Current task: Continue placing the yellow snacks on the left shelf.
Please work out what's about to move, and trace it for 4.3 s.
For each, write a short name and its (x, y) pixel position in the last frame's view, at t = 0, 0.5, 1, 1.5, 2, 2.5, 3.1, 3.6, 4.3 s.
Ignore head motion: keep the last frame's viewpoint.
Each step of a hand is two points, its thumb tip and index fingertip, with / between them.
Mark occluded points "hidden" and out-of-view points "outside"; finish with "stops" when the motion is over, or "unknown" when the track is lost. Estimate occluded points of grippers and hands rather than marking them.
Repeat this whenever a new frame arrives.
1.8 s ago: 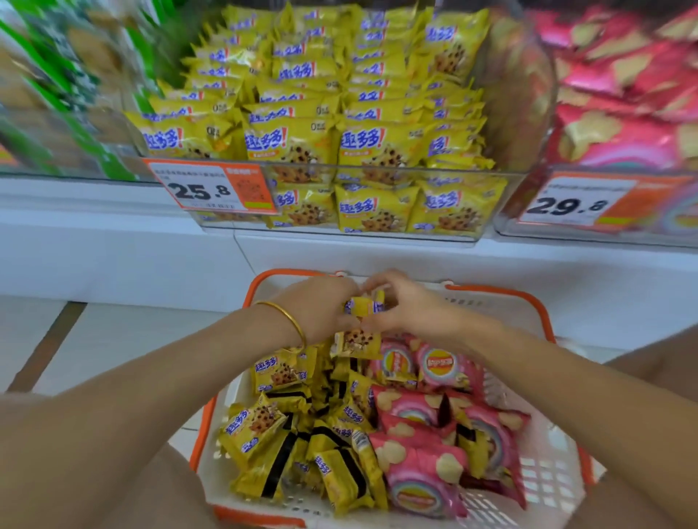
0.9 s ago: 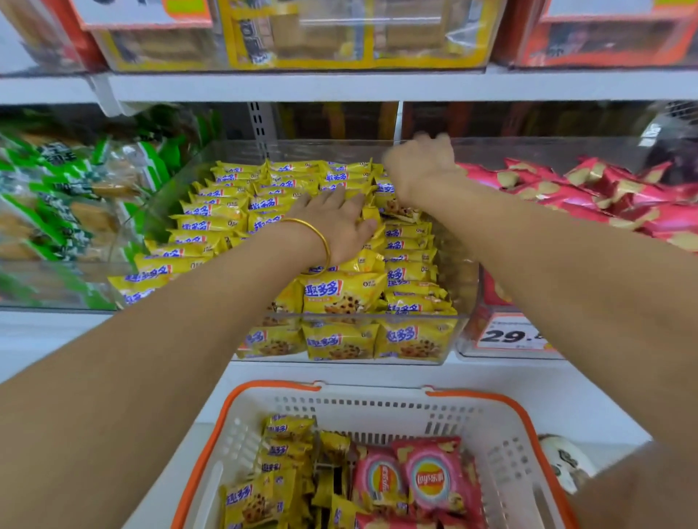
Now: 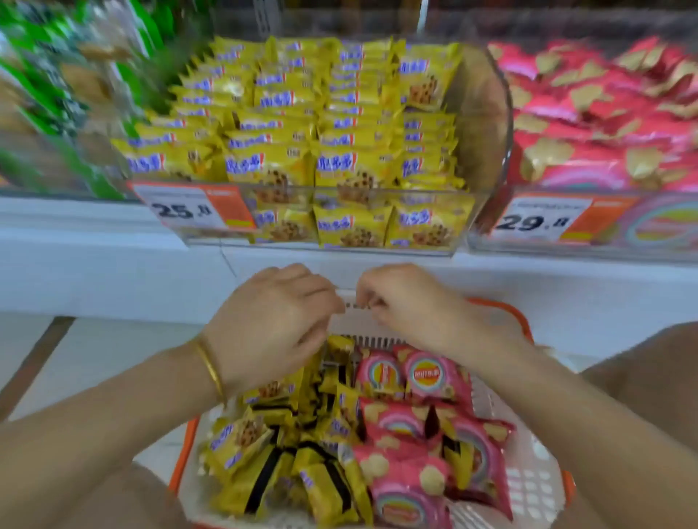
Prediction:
yellow cookie packet: (339, 352) (331, 368) (333, 352) (385, 289) (415, 75) (416, 88) (422, 94) stops
yellow cookie packet: hidden hidden hidden hidden hidden hidden hidden (337, 384) (358, 346)
left hand: (324, 320)/(331, 319) (312, 338)/(308, 334) (308, 334)/(307, 322) (377, 289)/(383, 264) (390, 87)/(374, 76) (383, 103)/(372, 70) (340, 296)/(343, 287) (311, 368)/(306, 356) (351, 351)/(346, 327)
right hand: (377, 304)/(357, 297) (345, 368)/(334, 349) (346, 345)/(344, 343) (377, 315)/(375, 267) (437, 68)/(427, 57) (441, 68)/(422, 43) (386, 280)/(372, 267) (336, 403)/(325, 392) (355, 342)/(350, 307)

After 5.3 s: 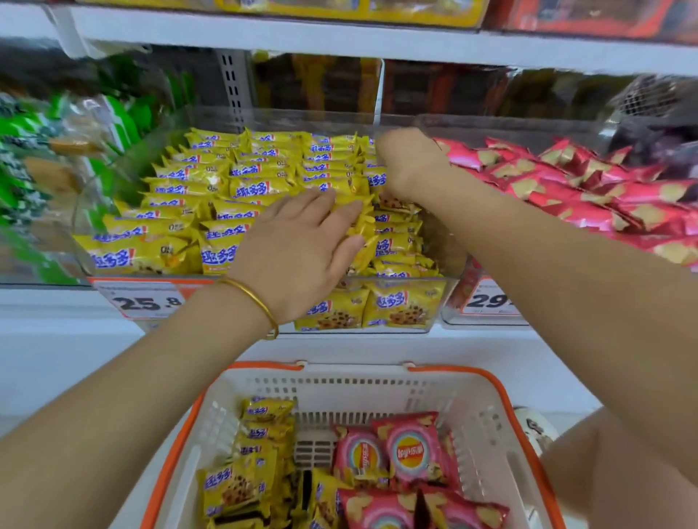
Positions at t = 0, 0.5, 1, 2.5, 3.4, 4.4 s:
yellow cookie packet: (327, 500) (327, 500) (327, 500) (401, 267) (392, 193) (398, 201)
left hand: (360, 233)/(350, 201) (358, 234)/(349, 211) (303, 453)/(289, 454) (352, 238)/(334, 197) (373, 200)/(357, 170) (318, 426)/(316, 412)
right hand: (394, 175)/(391, 167) (414, 161)/(390, 138) (366, 441)/(353, 436) (386, 270)/(410, 242) (400, 184)/(380, 157) (368, 468)/(348, 456)

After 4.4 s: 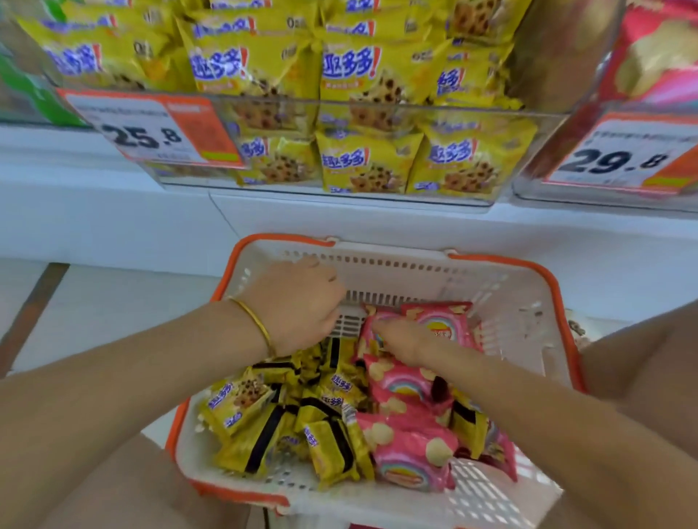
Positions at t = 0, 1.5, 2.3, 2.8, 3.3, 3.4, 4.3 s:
yellow cookie packet: hidden (436, 191) outside (482, 19) stops
yellow cookie packet: (340, 387) (340, 387) (340, 387) (340, 387) (340, 387) (333, 387) (476, 149)
left hand: (347, 299)/(345, 287) (446, 193)/(434, 112) outside (386, 114)/(394, 77) (319, 313)/(309, 299) (323, 306)/(320, 296) (415, 149)/(408, 124)
right hand: (393, 343)/(376, 331) (421, 223)/(421, 154) outside (539, 1)/outside (346, 366)/(343, 362) (351, 369)/(345, 366) (454, 193)/(470, 156)

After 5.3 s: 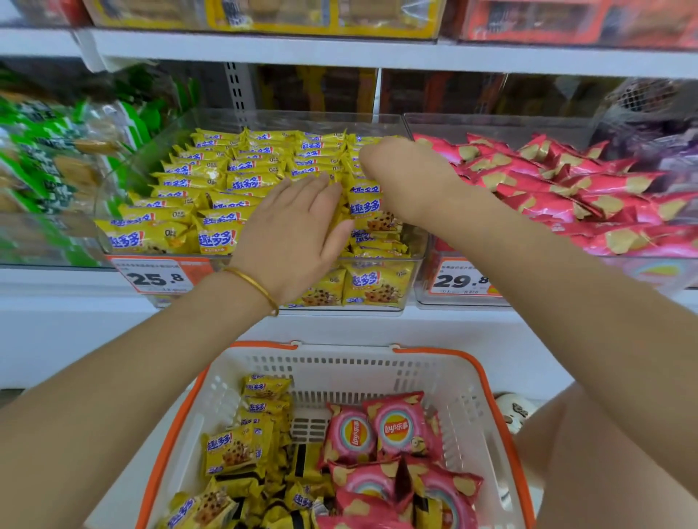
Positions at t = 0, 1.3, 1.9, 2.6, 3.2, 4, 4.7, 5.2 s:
yellow cookie packet: hidden (301, 469) (348, 324) (374, 222) (380, 222) stops
yellow cookie packet: hidden outside outside outside outside (318, 504) (333, 389) (340, 390)
left hand: (351, 219)/(335, 186) (286, 403)/(287, 390) (328, 331)/(329, 319) (344, 233)/(334, 190) (339, 267)/(335, 234) (288, 429)/(289, 411) (333, 395)/(329, 375) (335, 376)/(345, 368)
right hand: (393, 185)/(374, 170) (308, 460)/(309, 453) (341, 343)/(349, 321) (366, 219)/(362, 189) (411, 205)/(380, 182) (317, 465)/(315, 466) (355, 349)/(347, 361) (351, 389)/(351, 376)

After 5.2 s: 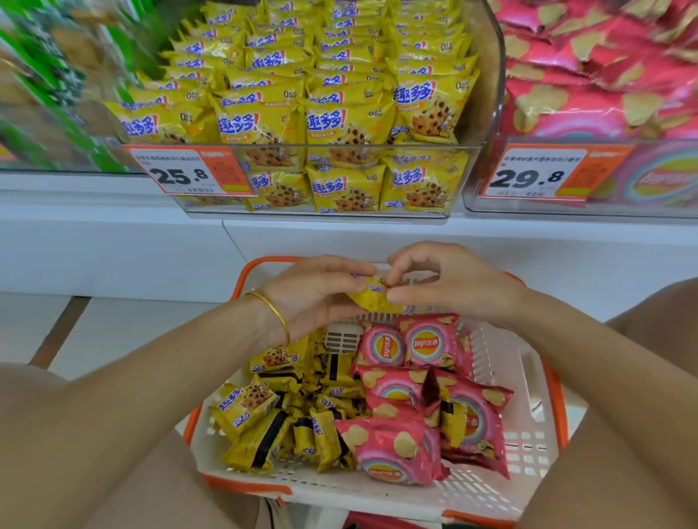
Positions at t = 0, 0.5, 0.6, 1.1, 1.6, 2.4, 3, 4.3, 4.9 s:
yellow cookie packet: (377, 294) (413, 196) (437, 110) (422, 105) (424, 120) (424, 120) (424, 120) hidden hidden
yellow cookie packet: (244, 406) (244, 406) (244, 406) (244, 406) (244, 406) (244, 406) (349, 321) (408, 92) (427, 105)
left hand: (371, 282)/(382, 275) (353, 175)/(364, 135) (351, 132)/(355, 93) (379, 138)/(360, 97) (360, 186)/(371, 146) (283, 309)/(283, 298) (349, 313)/(351, 300) (372, 120)/(377, 60) (346, 120)/(359, 59)
right hand: (387, 296)/(388, 283) (414, 206)/(414, 184) (431, 115)/(453, 85) (417, 96)/(408, 55) (453, 126)/(443, 77) (290, 382)/(300, 374) (376, 284)/(370, 302) (406, 109)/(430, 56) (443, 106)/(429, 57)

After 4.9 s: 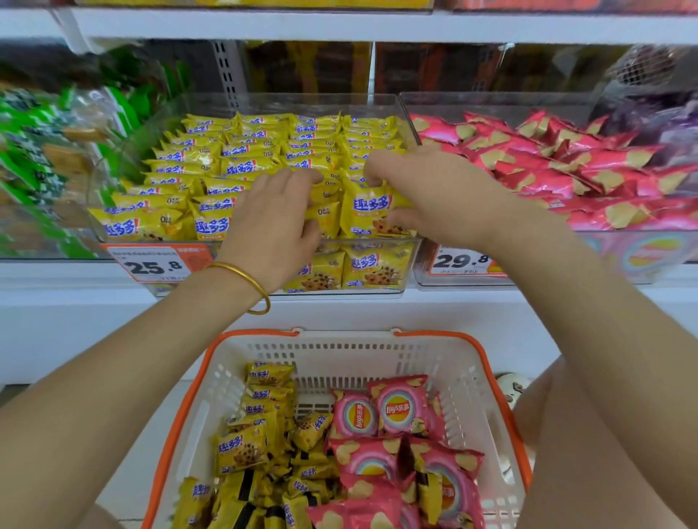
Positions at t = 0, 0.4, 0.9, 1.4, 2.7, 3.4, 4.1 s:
yellow cookie packet: (374, 210) (375, 224) (376, 234) stops
yellow cookie packet: (312, 429) (312, 429) (312, 429) (296, 440) (213, 130) (199, 100) (156, 101)
left hand: (309, 218)/(318, 172) (343, 246)/(354, 214) (294, 352)/(303, 348) (275, 378)/(273, 373) (164, 147)/(164, 132) (183, 177)/(191, 188) (152, 300)/(168, 295)
right hand: (388, 210)/(373, 174) (387, 209)/(370, 193) (340, 345)/(323, 341) (308, 450)/(303, 427) (230, 150)/(239, 105) (215, 103)/(210, 77) (204, 295)/(187, 292)

